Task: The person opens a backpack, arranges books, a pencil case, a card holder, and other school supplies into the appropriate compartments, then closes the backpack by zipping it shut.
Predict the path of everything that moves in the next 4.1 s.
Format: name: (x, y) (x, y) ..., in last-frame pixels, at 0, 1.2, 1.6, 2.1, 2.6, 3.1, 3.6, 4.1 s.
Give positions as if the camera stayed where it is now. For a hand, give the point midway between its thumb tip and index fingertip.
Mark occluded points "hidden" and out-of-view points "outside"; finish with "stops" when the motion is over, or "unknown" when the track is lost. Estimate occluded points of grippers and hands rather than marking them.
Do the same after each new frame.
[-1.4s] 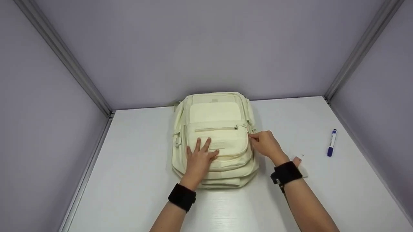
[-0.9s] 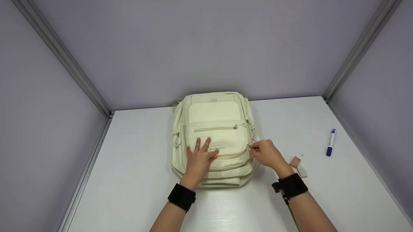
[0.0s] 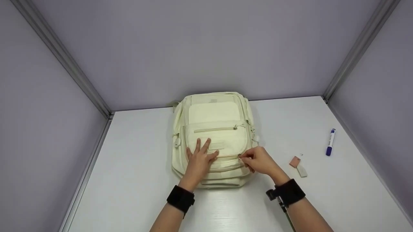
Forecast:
left hand: (219, 154) (214, 158) (212, 158) (207, 158) (194, 157) (184, 150) (183, 143) (182, 137)
right hand: (241, 158) (213, 163) (221, 155) (224, 156) (224, 155) (224, 155) (223, 150) (225, 151)

